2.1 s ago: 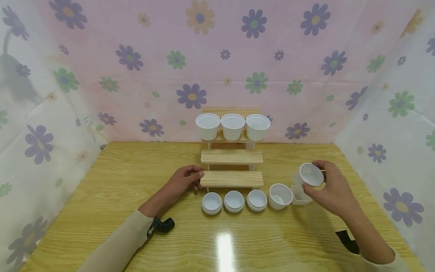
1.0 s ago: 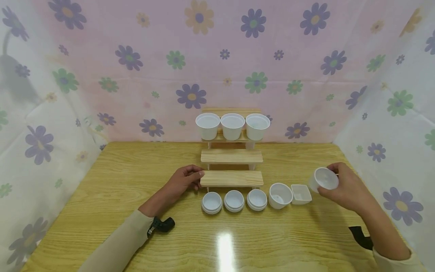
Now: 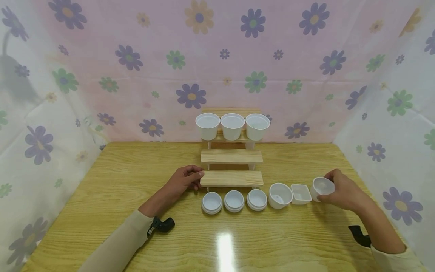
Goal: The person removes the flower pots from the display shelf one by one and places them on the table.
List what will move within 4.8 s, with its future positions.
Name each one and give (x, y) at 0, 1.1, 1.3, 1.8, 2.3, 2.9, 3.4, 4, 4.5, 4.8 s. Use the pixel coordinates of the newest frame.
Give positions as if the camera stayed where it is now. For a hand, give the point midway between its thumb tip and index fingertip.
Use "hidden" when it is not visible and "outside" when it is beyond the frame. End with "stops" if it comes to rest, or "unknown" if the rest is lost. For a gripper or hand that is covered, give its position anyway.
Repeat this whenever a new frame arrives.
right hand: (317, 188) (311, 178) (309, 173) (304, 164) (301, 156) (292, 149) (284, 143) (274, 137) (266, 131) (264, 129)

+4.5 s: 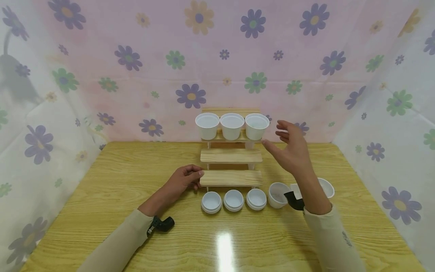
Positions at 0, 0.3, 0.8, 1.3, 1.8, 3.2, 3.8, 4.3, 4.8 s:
white round pot with greenish bottom: (256, 126) (256, 126) (256, 126) (257, 126) (256, 126) (259, 129) (257, 137) (252, 147) (245, 157)
right hand: (266, 131) (264, 129) (260, 126) (256, 125) (255, 124) (258, 127) (255, 136) (249, 147) (241, 158)

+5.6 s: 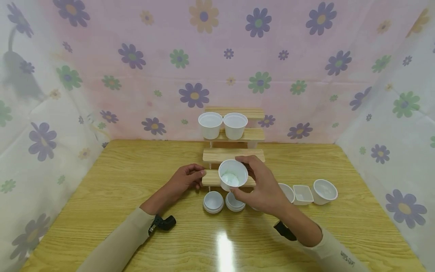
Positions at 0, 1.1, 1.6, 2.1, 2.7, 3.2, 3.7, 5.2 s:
white round pot with greenish bottom: (233, 175) (216, 206) (210, 217) (210, 222) stops
right hand: (229, 175) (209, 206) (204, 219) (204, 224) (206, 225) (206, 219) (210, 203) (222, 164)

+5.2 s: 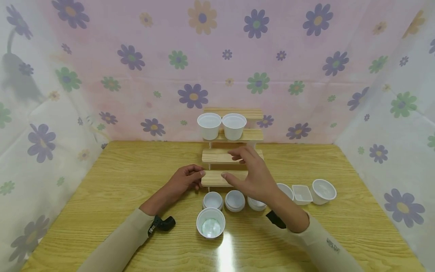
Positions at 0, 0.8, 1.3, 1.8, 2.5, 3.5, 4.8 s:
white round flower pot: (234, 126) (234, 126) (234, 126) (234, 126) (234, 126) (235, 127) (234, 142)
right hand: (221, 164) (229, 146) (232, 135) (233, 127) (230, 122) (230, 124) (228, 142)

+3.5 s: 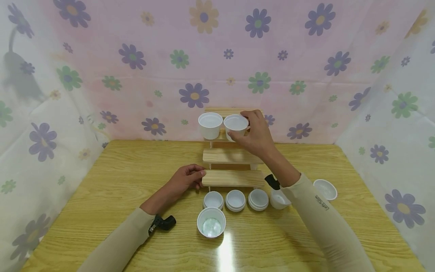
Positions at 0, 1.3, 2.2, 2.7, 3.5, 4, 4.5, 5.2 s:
white round flower pot: (236, 127) (235, 143) (238, 160) (241, 172) (245, 189) (244, 201) (244, 212) (242, 219)
right hand: (231, 123) (229, 142) (231, 159) (234, 171) (237, 189) (237, 203) (235, 215) (236, 221)

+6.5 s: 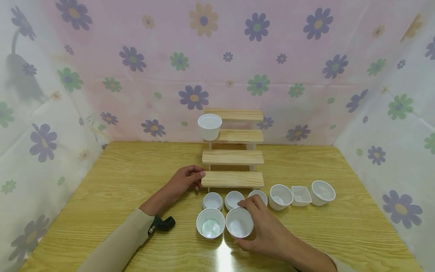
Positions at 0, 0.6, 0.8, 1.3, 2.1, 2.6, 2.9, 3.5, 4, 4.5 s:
right hand: (232, 222) (234, 204) (235, 198) (233, 178) (228, 155) (223, 144) (220, 138) (214, 128) (208, 123) (205, 123)

